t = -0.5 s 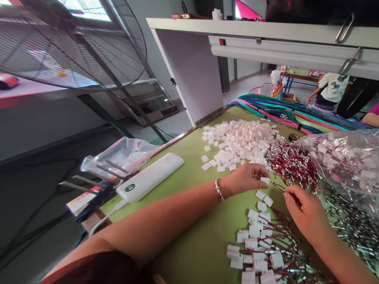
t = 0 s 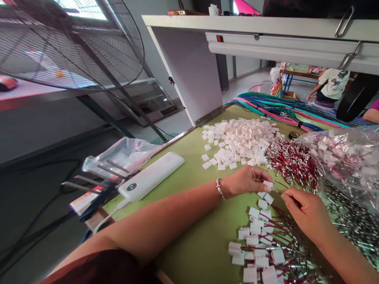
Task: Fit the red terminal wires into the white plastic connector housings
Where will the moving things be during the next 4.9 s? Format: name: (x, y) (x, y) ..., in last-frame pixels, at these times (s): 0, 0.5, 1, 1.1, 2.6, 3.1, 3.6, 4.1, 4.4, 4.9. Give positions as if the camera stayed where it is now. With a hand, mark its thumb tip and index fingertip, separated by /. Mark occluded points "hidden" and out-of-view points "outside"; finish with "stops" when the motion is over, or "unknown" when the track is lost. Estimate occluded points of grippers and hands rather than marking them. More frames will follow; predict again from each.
white plastic connector housing: (268, 185) (268, 190) (268, 190) (267, 191) (255, 174) (270, 188) (272, 193) (277, 193) (278, 200) (278, 205)
red terminal wire: (282, 192) (282, 197) (281, 198) (280, 198) (282, 189) (283, 192) (282, 195) (286, 195) (286, 203) (293, 216)
clear plastic bag of parts: (347, 163) (347, 163) (347, 163) (347, 163) (347, 163) (347, 163) (347, 163) (347, 163) (347, 163) (378, 172)
left hand: (201, 194)/(202, 187) (201, 199)/(201, 190) (201, 195)/(199, 190) (201, 198)/(200, 191) (187, 178)/(195, 173) (199, 193)/(205, 177) (202, 197)/(207, 191) (205, 193)/(208, 191) (205, 201)/(207, 201) (208, 206)/(211, 209)
right hand: (214, 195)/(212, 202) (215, 198)/(212, 204) (214, 199)/(211, 206) (214, 199)/(213, 208) (215, 194)/(215, 198) (216, 194)/(208, 194) (214, 197)/(213, 206) (217, 195)/(215, 201) (214, 200)/(212, 206) (244, 173)/(245, 179)

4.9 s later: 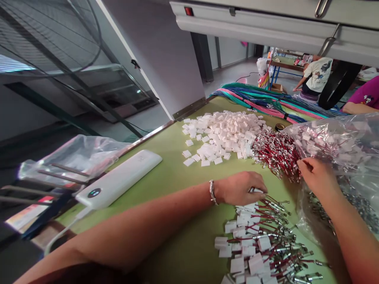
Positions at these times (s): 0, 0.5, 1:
clear plastic bag of parts: (338, 154) (348, 153) (334, 152)
left hand: (195, 196)/(198, 199) (202, 224)/(200, 231) (188, 184)/(205, 173)
right hand: (229, 163)/(230, 168) (237, 165)/(235, 168) (202, 184)/(199, 188)

